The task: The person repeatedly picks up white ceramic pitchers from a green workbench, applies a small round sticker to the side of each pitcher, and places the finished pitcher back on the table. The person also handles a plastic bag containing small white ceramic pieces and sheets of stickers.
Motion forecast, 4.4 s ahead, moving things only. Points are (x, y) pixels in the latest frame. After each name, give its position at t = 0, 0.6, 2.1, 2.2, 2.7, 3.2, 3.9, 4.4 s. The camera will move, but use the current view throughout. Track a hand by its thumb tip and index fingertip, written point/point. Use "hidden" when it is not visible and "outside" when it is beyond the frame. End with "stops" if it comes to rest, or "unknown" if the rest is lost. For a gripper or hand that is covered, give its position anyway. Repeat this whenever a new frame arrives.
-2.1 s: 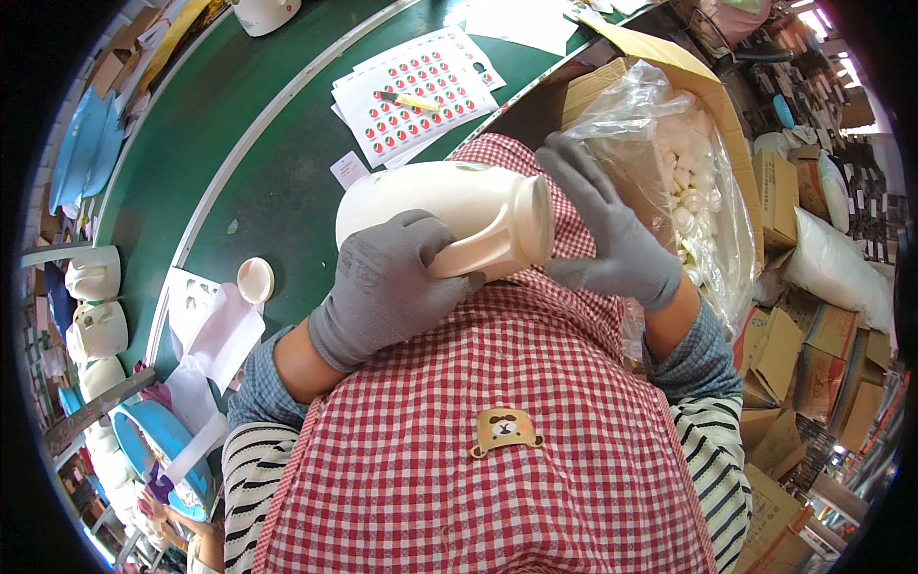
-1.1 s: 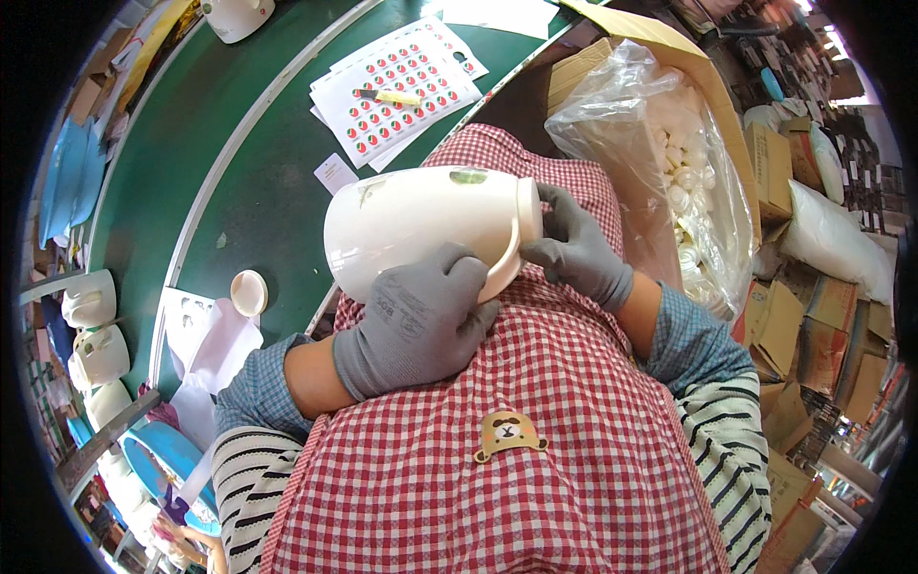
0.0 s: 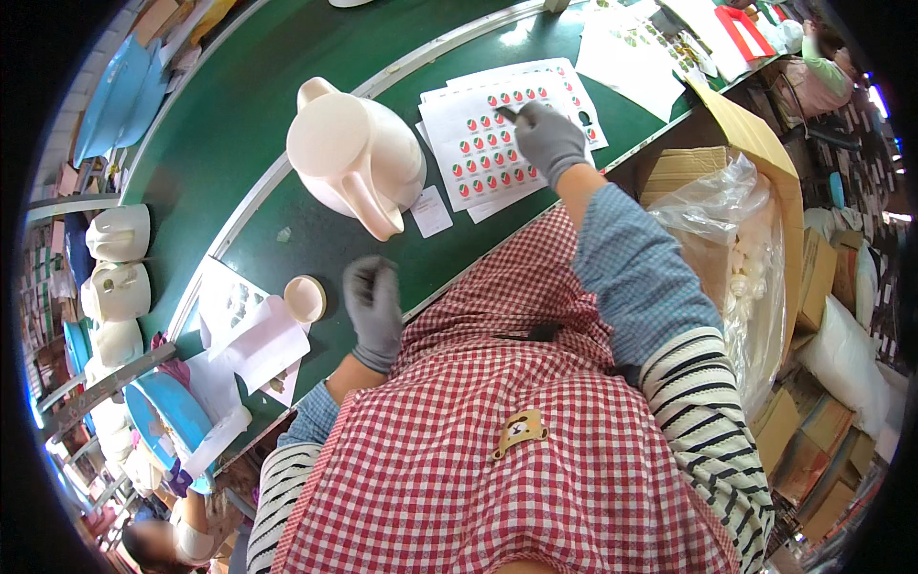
white pitcher: (359, 158) (359, 158) (415, 227) (519, 294) (562, 304) (560, 306) (563, 313) (391, 130)
round cream pitcher lid: (327, 135) (327, 135) (335, 103) (504, 140) hidden hidden hidden (325, 49)
yellow utility knife: (518, 119) (501, 118) (648, 313) (655, 371) hidden hidden (613, 360) (509, 133)
round red and green sticker: hidden hidden (632, 255) (634, 310) (587, 345) (573, 329) (566, 331) (421, 193)
left hand: (408, 274)/(397, 259) (505, 199)/(497, 159) (413, 179)/(418, 168) (515, 229)/(524, 210) (583, 244)/(601, 222) (591, 234)/(598, 218) (588, 219)/(585, 217) (395, 119)/(397, 105)
right hand: (517, 121)/(519, 116) (495, 115)/(506, 112) (634, 253)/(633, 261) (647, 307)/(643, 312) (600, 340)/(605, 346) (585, 329)/(601, 330) (581, 359)/(630, 268) (500, 143)/(515, 101)

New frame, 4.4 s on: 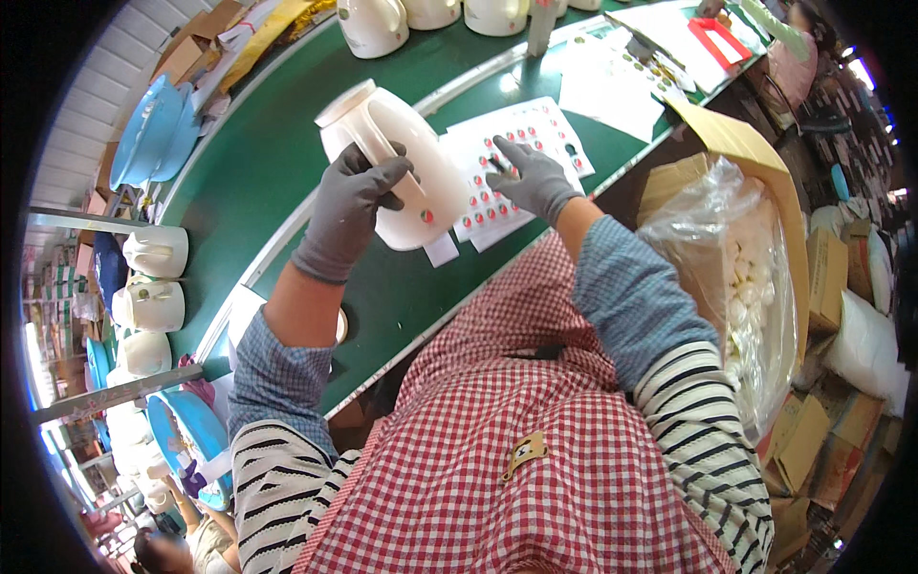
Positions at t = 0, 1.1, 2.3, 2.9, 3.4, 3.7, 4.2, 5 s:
white pitcher: (399, 165) (440, 22) stops
white pitcher: (156, 251) (156, 251) (188, 242) (600, 272) (652, 305) (667, 299) (674, 316) (611, 331)
round cream pitcher lid: (346, 102) outside outside outside outside outside outside hidden
round cream pitcher lid: hidden hidden hidden hidden hidden hidden (733, 313) (671, 343)
left hand: (401, 156)/(404, 147) (412, 73)/(399, 63) (177, 214)/(176, 219) (455, 228)/(468, 224) (537, 310)/(523, 314) (550, 321)/(532, 329) (581, 352)/(577, 356) (584, 377)/(571, 376)
right hand: (496, 179)/(508, 141) (512, 206)/(523, 165) (739, 375)/(742, 366) (757, 364)/(753, 361) (699, 347)/(712, 342) (697, 340)/(710, 337) (754, 321)/(764, 275) (658, 373)/(684, 291)

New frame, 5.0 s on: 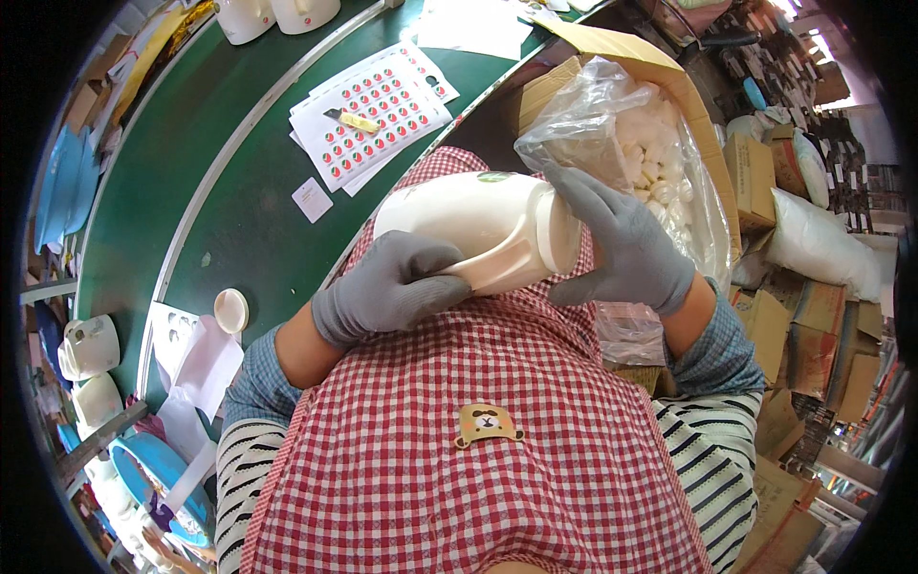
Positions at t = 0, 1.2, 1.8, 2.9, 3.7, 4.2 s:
white pitcher: (470, 227) (467, 231) (462, 230) (495, 233) (511, 229) (502, 240)
round cream pitcher lid: (559, 232) (555, 244) (557, 243) (564, 246) (584, 235) (575, 252)
left hand: (461, 290)/(451, 295) (460, 283)/(453, 282) (472, 283)/(462, 286) (491, 248)/(489, 248) (514, 243)/(510, 245) (503, 223)/(498, 230)
right hand: (557, 272)/(555, 169) (573, 277)/(528, 212) (546, 280)/(557, 188) (550, 270)/(556, 193) (558, 256)/(592, 184) (557, 282)/(546, 224)

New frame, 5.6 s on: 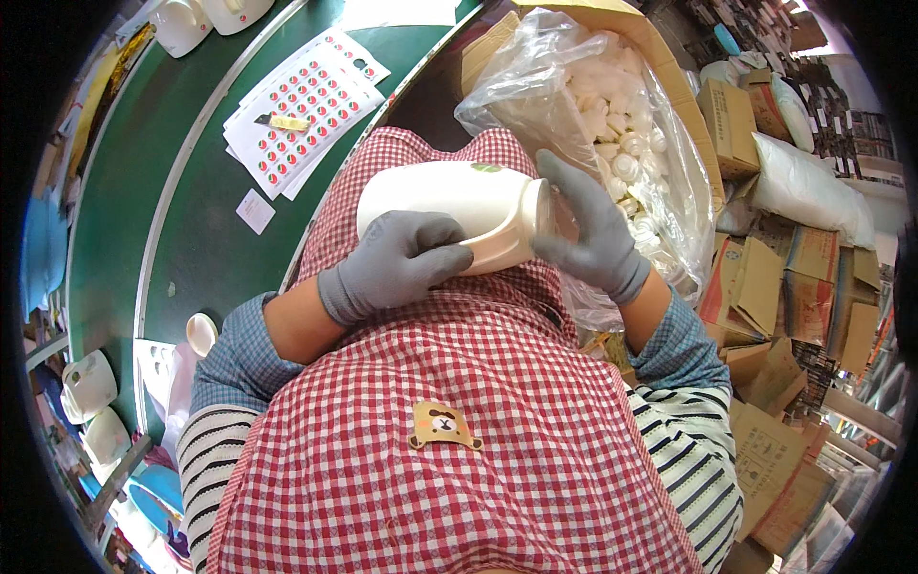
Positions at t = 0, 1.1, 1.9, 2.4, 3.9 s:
white pitcher: (449, 211) (251, 144) (174, 200) stops
round cream pitcher lid: (539, 210) (188, 92) (136, 197) stops
yellow utility knife: hidden hidden (290, 97) (317, 78) (304, 100)
sheet of red and green stickers: (303, 119) (303, 119) (303, 119) (309, 106) (322, 104)
left hand: (464, 257)/(455, 263) (230, 219)/(231, 199) (254, 254)/(238, 240) (355, 157)/(338, 118) (349, 169)/(333, 130)
right hand: (530, 245)/(537, 173) (427, 93)/(428, 79) (306, 104)/(307, 93) (318, 74)/(328, 81) (297, 107)/(327, 93)

